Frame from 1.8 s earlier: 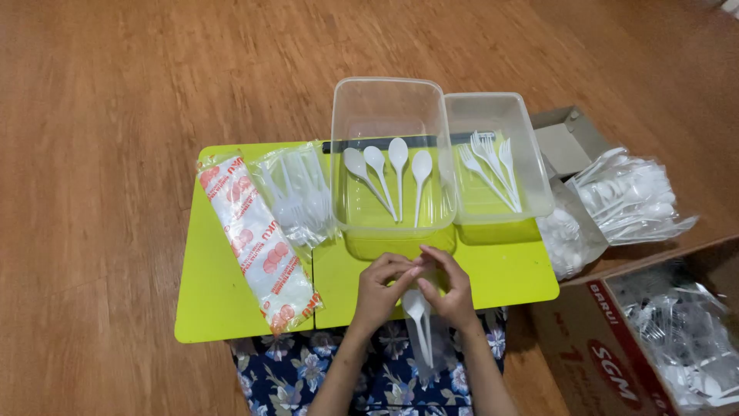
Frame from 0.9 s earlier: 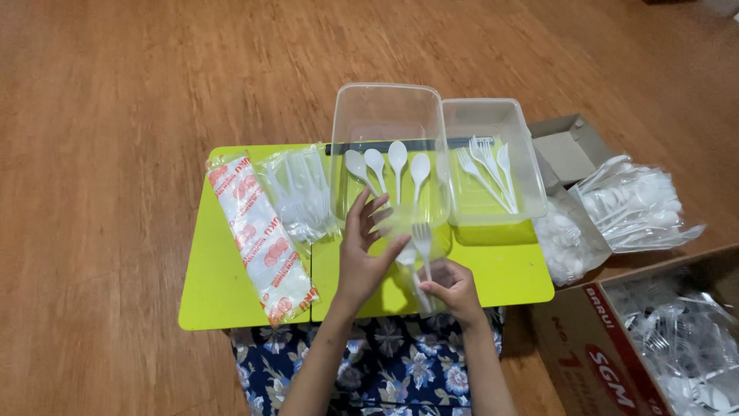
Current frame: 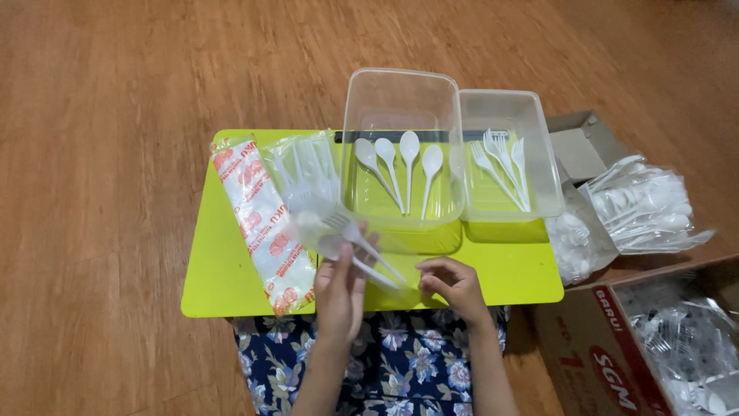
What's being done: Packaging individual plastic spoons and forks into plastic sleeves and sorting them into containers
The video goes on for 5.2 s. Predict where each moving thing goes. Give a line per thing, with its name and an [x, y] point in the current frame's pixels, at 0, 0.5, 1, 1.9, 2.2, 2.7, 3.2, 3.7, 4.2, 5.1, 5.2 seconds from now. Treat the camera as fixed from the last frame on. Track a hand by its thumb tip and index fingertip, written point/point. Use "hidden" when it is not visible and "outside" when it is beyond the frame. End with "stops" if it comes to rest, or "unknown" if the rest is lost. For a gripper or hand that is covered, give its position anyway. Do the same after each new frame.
clear sleeve packed with spoon and fork: [349, 248] [211, 214] [270, 192] [275, 187] stops
clear plastic sleeve: hidden hidden hidden hidden hidden hidden [317, 288] [399, 310] [421, 297] [428, 303] [430, 302]
white plastic fork: [503, 164] [503, 164] [503, 164] [503, 164] [503, 164] [503, 164] [503, 164] [503, 164] [503, 164] [493, 155] [490, 147]
left hand: [347, 246]/[356, 236] [215, 207]/[196, 200] [269, 195]/[274, 186] [293, 233]/[255, 186] [293, 232]/[256, 191] [295, 235]/[251, 192] [294, 232]/[259, 197] [314, 268]/[294, 226] [434, 272]/[432, 250] [438, 271]/[437, 270] [437, 271]/[436, 271]
right hand: [418, 281]/[419, 268] [419, 270]/[414, 260] [413, 272]/[407, 264] [297, 311]/[294, 281] [289, 317]/[287, 282] [298, 316]/[302, 304] [348, 295]/[351, 298] [415, 260]/[417, 256] [436, 272]/[431, 267] [510, 164]/[501, 146] [512, 161]/[502, 141]

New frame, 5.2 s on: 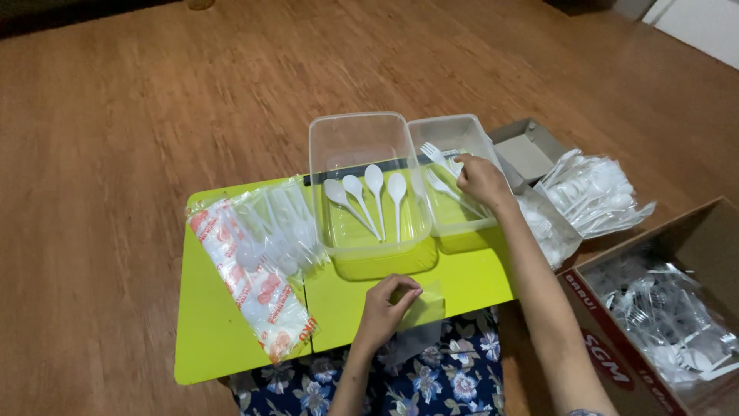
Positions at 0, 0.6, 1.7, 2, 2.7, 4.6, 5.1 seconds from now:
clear plastic sleeve: [418, 321] [419, 325] [418, 330] [419, 332] [420, 339] [426, 340] [428, 344]
white plastic fork: [446, 166] [468, 261] [456, 255] [453, 257] [447, 270] [424, 329] [424, 331]
left hand: [419, 290]/[418, 290] [418, 291]/[421, 290] [418, 294]/[420, 292] [418, 295]/[419, 294] [425, 306]/[427, 301] [427, 291]/[421, 285] [427, 291]/[421, 286]
right hand: [467, 175]/[454, 159] [448, 270]/[450, 265] [437, 273]/[442, 261] [436, 275]/[441, 264] [450, 267]/[445, 257] unknown

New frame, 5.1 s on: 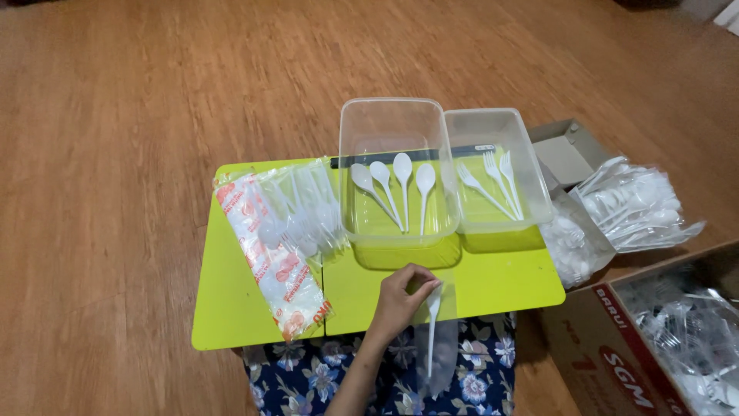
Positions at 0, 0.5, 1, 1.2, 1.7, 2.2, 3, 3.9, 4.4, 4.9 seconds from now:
white plastic spoon: [404, 185] [404, 185] [404, 185] [404, 185] [386, 188] [396, 181] [476, 237] [477, 242] [453, 242] [449, 253]

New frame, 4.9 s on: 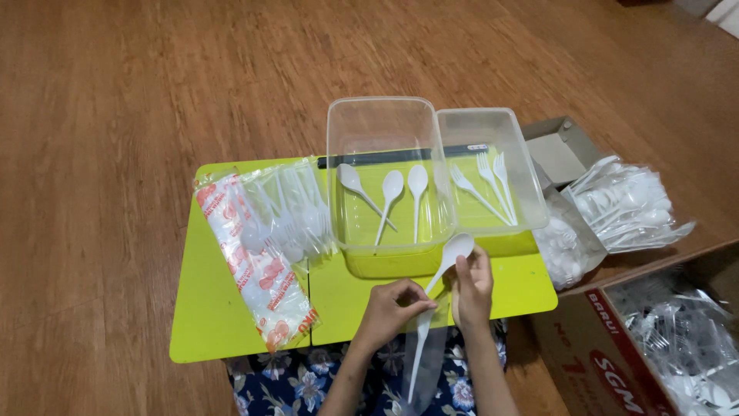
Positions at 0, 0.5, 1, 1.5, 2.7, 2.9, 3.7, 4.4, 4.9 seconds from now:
clear plastic sleeve: [424, 352] [421, 358] [433, 343] [426, 322] [418, 271] [412, 276] [419, 285] [402, 267] [394, 269]
white plastic fork: [419, 347] [422, 353] [439, 337] [430, 314] [421, 268] [415, 268] [433, 275] [410, 253] [404, 262]
white plastic spoon: [446, 265] [423, 289] [419, 326] [410, 314] [412, 268] [404, 271] [413, 289] [395, 271] [388, 273]
left hand: [437, 306]/[427, 302] [431, 302]/[419, 269] [424, 291]/[417, 265] [397, 271]/[389, 264] [389, 243]/[379, 241] [382, 242]/[374, 241] [402, 248]/[380, 230] [359, 241]/[338, 219] [348, 240]/[328, 218]
right hand: [458, 260]/[465, 245] [440, 265]/[443, 250] [423, 280]/[421, 281] [406, 317]/[417, 249] [423, 291]/[422, 275] [413, 293]/[420, 287] [416, 303]/[419, 282] [443, 273]/[445, 275] [419, 300]/[428, 254]

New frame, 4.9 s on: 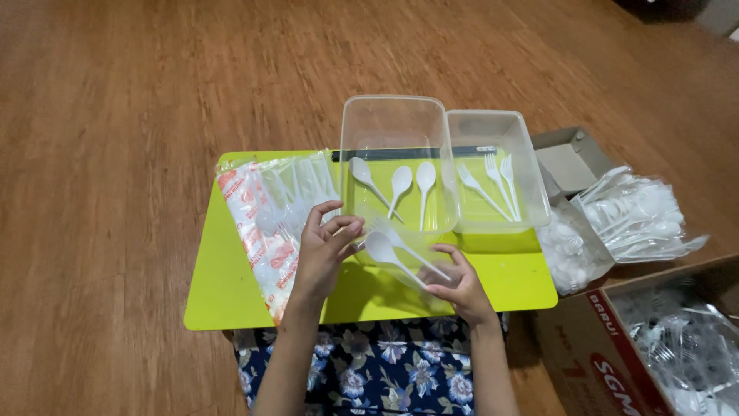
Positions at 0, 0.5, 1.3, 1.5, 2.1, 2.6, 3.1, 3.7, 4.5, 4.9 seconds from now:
clear plastic sleeve: [401, 257] [379, 252] [256, 202] [270, 204] stops
white plastic fork: [410, 251] [386, 245] hidden hidden hidden hidden hidden hidden hidden hidden
white plastic spoon: [395, 260] [373, 260] [257, 218] hidden hidden hidden hidden [276, 210] stops
clear plastic sleeve: hidden hidden hidden hidden hidden [302, 320] [352, 305] [432, 270] [431, 287] [427, 289]
white plastic fork: [479, 190] [479, 190] [479, 190] [479, 190] [479, 190] [479, 190] [479, 190] [479, 190] [478, 169] [539, 221]
left hand: [358, 224]/[341, 204] [341, 218]/[327, 196] [266, 193]/[263, 183] [292, 232]/[294, 228] [295, 239]/[277, 216] [296, 241]/[270, 208] [296, 243]/[271, 208] [427, 279]/[428, 246] [435, 268]/[440, 242] [423, 279]/[435, 262]
right hand: [423, 288]/[434, 246] [419, 301]/[419, 258] [412, 294]/[405, 286] [401, 301]/[396, 296] [307, 331]/[302, 301] [315, 324]/[313, 316] [417, 294]/[412, 290] [456, 227]/[455, 221] [479, 178]/[483, 164] [532, 217]/[540, 210]

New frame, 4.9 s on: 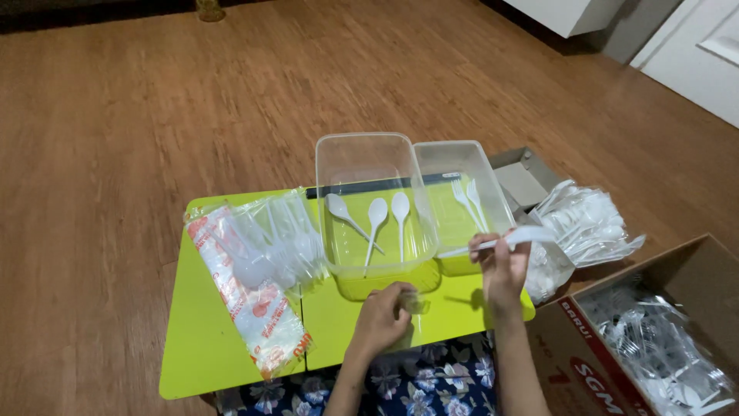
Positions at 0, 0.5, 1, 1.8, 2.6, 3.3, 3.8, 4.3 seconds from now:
white plastic spoon: [373, 231] [373, 231] [373, 231] [373, 231] [373, 231] [373, 231] [372, 230] [374, 215]
clear plastic sleeve: [408, 318] [408, 326] [406, 331] [404, 343] [401, 352] [402, 354] [406, 357] [408, 364]
white plastic fork: [503, 242] [470, 275] [461, 269] [442, 272] [423, 293] [404, 331] [407, 337] [410, 340]
left hand: [402, 309]/[412, 290] [411, 305]/[418, 295] [411, 304]/[417, 291] [419, 307]/[417, 302] [420, 312]/[414, 293] [414, 299]/[410, 294] [415, 301]/[412, 297] [417, 306]/[413, 301]
right hand: [496, 238]/[503, 230] [463, 278]/[455, 276] [439, 282]/[440, 264] [422, 295]/[427, 282] [435, 283]/[445, 263] [425, 260]/[426, 258] [368, 261]/[363, 228] [369, 252]/[366, 247]

